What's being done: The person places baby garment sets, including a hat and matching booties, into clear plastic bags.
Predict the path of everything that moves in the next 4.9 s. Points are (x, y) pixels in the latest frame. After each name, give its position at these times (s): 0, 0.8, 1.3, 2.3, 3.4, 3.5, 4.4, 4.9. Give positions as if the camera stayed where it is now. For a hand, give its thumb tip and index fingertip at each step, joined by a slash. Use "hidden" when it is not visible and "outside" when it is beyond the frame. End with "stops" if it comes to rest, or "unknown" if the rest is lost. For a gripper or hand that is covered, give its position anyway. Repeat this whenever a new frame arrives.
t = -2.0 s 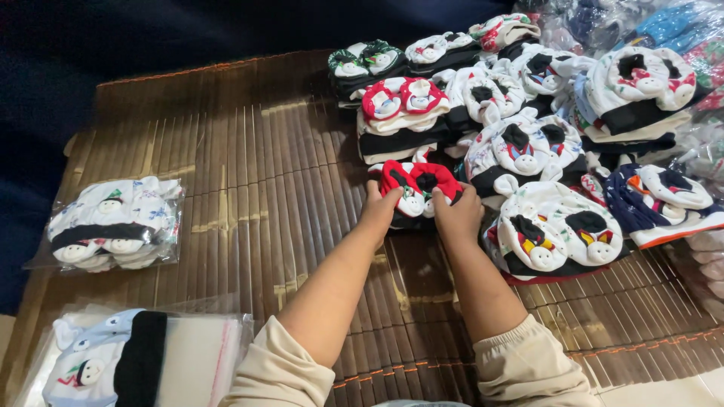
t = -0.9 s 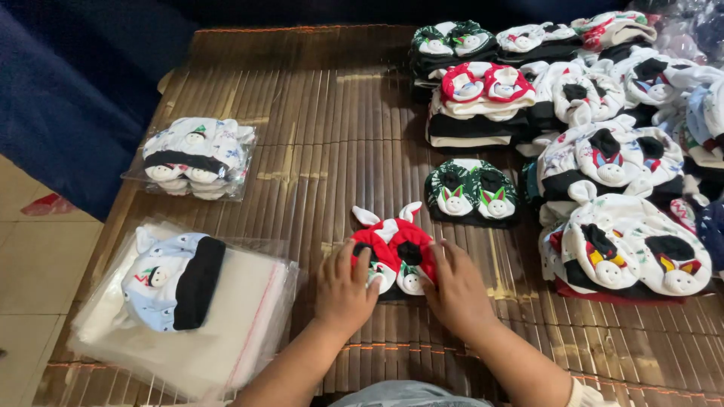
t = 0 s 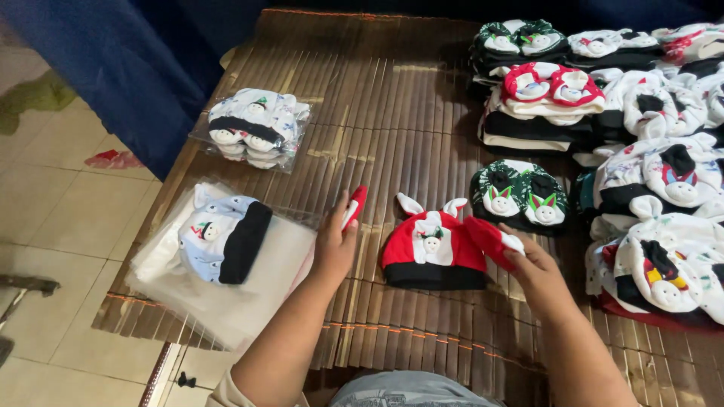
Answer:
red baby hat with white ears: (433, 249) (437, 252) (437, 253) (439, 245) (450, 236) (451, 236) (445, 241) (453, 245)
red baby bootie: (354, 208) (359, 230) stops
red baby bootie: (493, 242) (501, 248) (499, 249) (520, 243) hidden hidden (462, 278) (473, 279)
left hand: (353, 223)/(345, 193) (416, 290)/(421, 250) (418, 286)/(432, 252) (437, 251)/(442, 230) (451, 251)/(461, 233) (450, 252)/(465, 234) (421, 278)/(448, 245) (442, 263)/(448, 251)
right hand: (508, 251)/(501, 232) (499, 281)/(493, 245) (495, 280)/(486, 249) (525, 260)/(534, 231) (462, 285)/(456, 265) (461, 283)/(458, 268) (457, 264)/(454, 255) (356, 270)/(348, 234)

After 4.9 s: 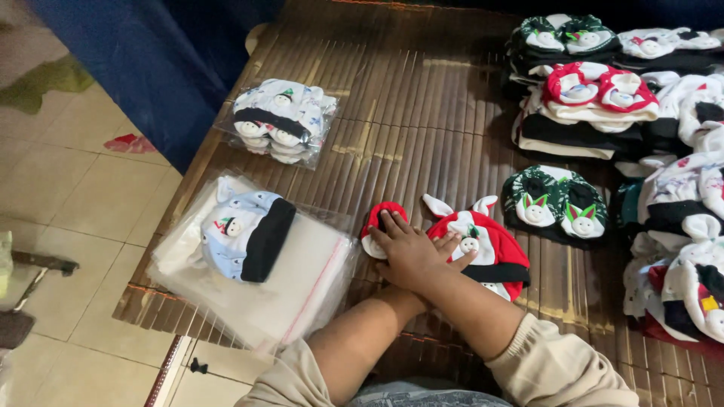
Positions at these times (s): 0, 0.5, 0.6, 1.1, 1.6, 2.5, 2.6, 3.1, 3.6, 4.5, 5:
red baby bootie: (382, 226) (396, 222) (406, 221) (514, 230) (456, 261) (442, 279) stops
left hand: (465, 264)/(472, 251) (458, 267)/(459, 259) (457, 271)/(455, 265) (452, 271)/(452, 258) (443, 239)/(444, 240) (444, 261)/(451, 256) (444, 267)/(451, 258) (440, 269)/(445, 266) (435, 262)/(437, 264) (428, 258)/(433, 260) (466, 246)/(471, 220)
right hand: (378, 267)/(371, 230) (403, 227)/(390, 209) (423, 222)/(413, 203) (525, 242)/(530, 221) (466, 291)/(447, 273) (445, 299)/(442, 278) (450, 299)/(447, 279) (479, 296)/(468, 282) (518, 284)/(516, 272) (518, 295)/(520, 289) (487, 251)/(484, 230)

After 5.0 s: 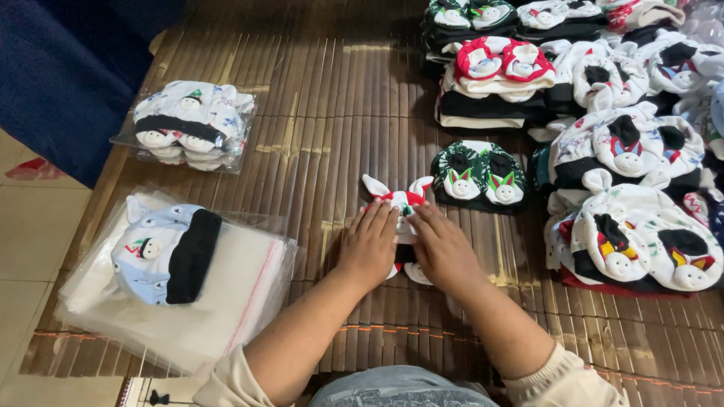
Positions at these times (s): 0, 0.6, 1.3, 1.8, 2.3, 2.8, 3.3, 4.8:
clear plastic bag: hidden hidden hidden hidden (207, 292) (213, 289) (314, 268) (304, 242)
left hand: (395, 235)/(397, 210) (386, 243)/(388, 208) (247, 298)/(236, 258) (237, 275)/(238, 242) (242, 277)/(231, 243) (236, 275)/(222, 244) (255, 271)/(234, 240) (360, 260)/(336, 224)
right hand: (414, 237)/(408, 217) (397, 244)/(398, 211) (394, 228)/(395, 208) (266, 288)/(254, 246) (267, 247)/(250, 250) (282, 248)/(271, 247) (371, 242)/(363, 239) (427, 235)/(446, 219)

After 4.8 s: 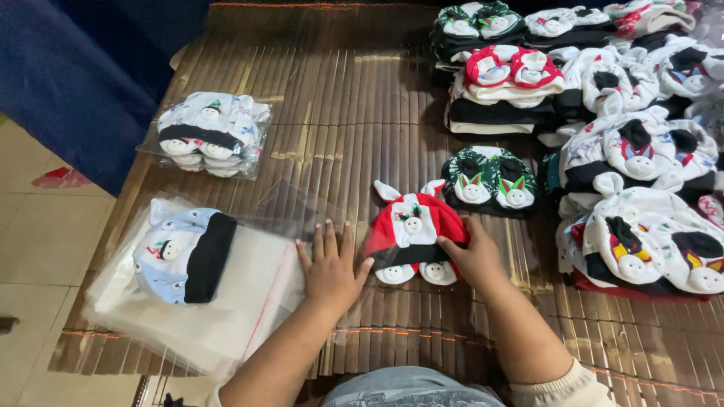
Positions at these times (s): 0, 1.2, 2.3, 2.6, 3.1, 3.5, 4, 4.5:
red baby hat with white ears: (415, 230) (423, 231) (411, 219) (410, 225) (410, 226) (423, 219) (439, 255) (426, 274)
clear plastic bag: (317, 243) (313, 246) (313, 246) (313, 246) (315, 255) (325, 236) (325, 213) (339, 213)
left hand: (370, 262)/(348, 226) (400, 291)/(423, 248) (412, 260)/(413, 243) (401, 274)/(389, 254) (356, 329)/(351, 294) (363, 274)/(357, 256) (355, 243)/(361, 229) (364, 247)/(369, 245)
right hand: (437, 238)/(456, 223) (443, 244)/(460, 214) (412, 278)/(416, 228) (428, 269)/(422, 228) (429, 265)/(425, 228) (445, 256)/(448, 220) (476, 286)/(469, 241) (462, 288)/(443, 249)

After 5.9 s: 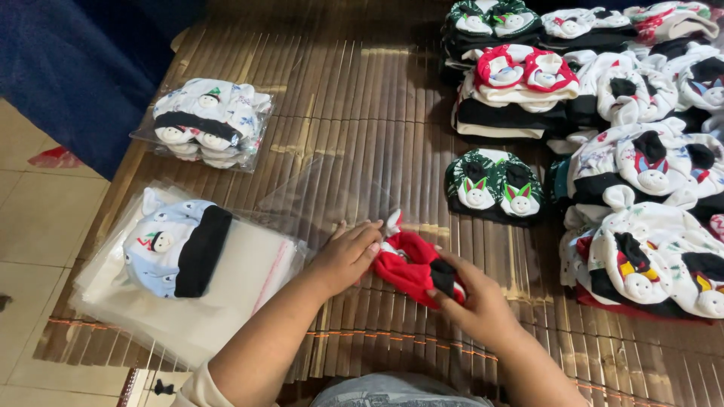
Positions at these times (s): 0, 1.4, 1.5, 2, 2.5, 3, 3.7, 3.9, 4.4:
red baby hat with white ears: (412, 267) (392, 225) (387, 225) (392, 223) (393, 213) (388, 195) (383, 194) (386, 196) (388, 203)
clear plastic bag: (339, 215) (382, 209) (379, 212) (382, 211) (382, 208) (381, 207) (379, 210) (382, 212) (384, 217)
left hand: (374, 247)/(378, 244) (435, 280)/(446, 237) (434, 285)/(449, 242) (439, 285)/(456, 245) (443, 285)/(462, 245) (441, 283)/(460, 245) (433, 275)/(452, 239) (436, 284)/(457, 248) (437, 293)/(461, 261)
right hand: (433, 295)/(438, 252) (433, 272)/(428, 264) (429, 271)/(426, 261) (417, 266)/(426, 248) (410, 259)/(418, 239) (434, 261)/(441, 244) (431, 273)/(437, 253) (429, 276)/(435, 254) (378, 255)/(379, 227)

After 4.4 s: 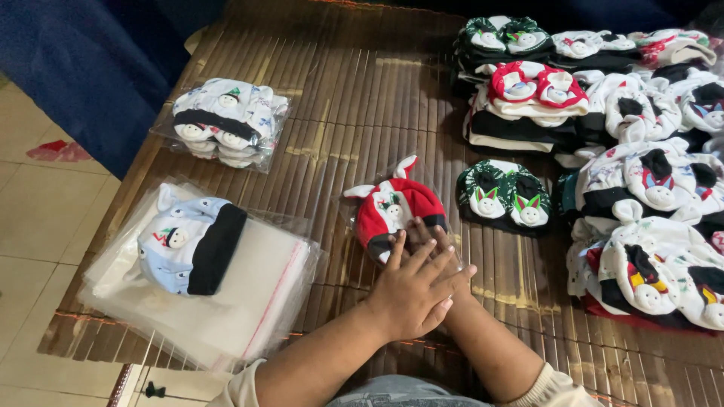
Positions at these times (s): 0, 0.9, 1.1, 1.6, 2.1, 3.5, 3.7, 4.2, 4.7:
red baby bootie: hidden hidden hidden (382, 239) (377, 243) (391, 255) stops
red baby bootie: hidden hidden (425, 236) (421, 232) (418, 244) (416, 256) stops
clear plastic bag: (403, 224) (403, 224) (404, 227) (402, 222) (398, 229) (401, 246) stops
left hand: (450, 301)/(474, 270) (445, 310)/(459, 268) (401, 264)/(403, 230) (354, 238)/(337, 213) (349, 236)/(340, 209) (398, 218)/(396, 183) (398, 218)/(396, 184) (401, 219)/(398, 183) (394, 213)/(397, 191)
right hand: (387, 262)/(390, 235) (456, 262)/(423, 231) (428, 316)/(413, 280) (460, 222)/(459, 221) (452, 239)/(455, 242) (405, 212)/(405, 185) (405, 212)/(405, 186) (408, 213)/(408, 184) (413, 212)/(414, 188)

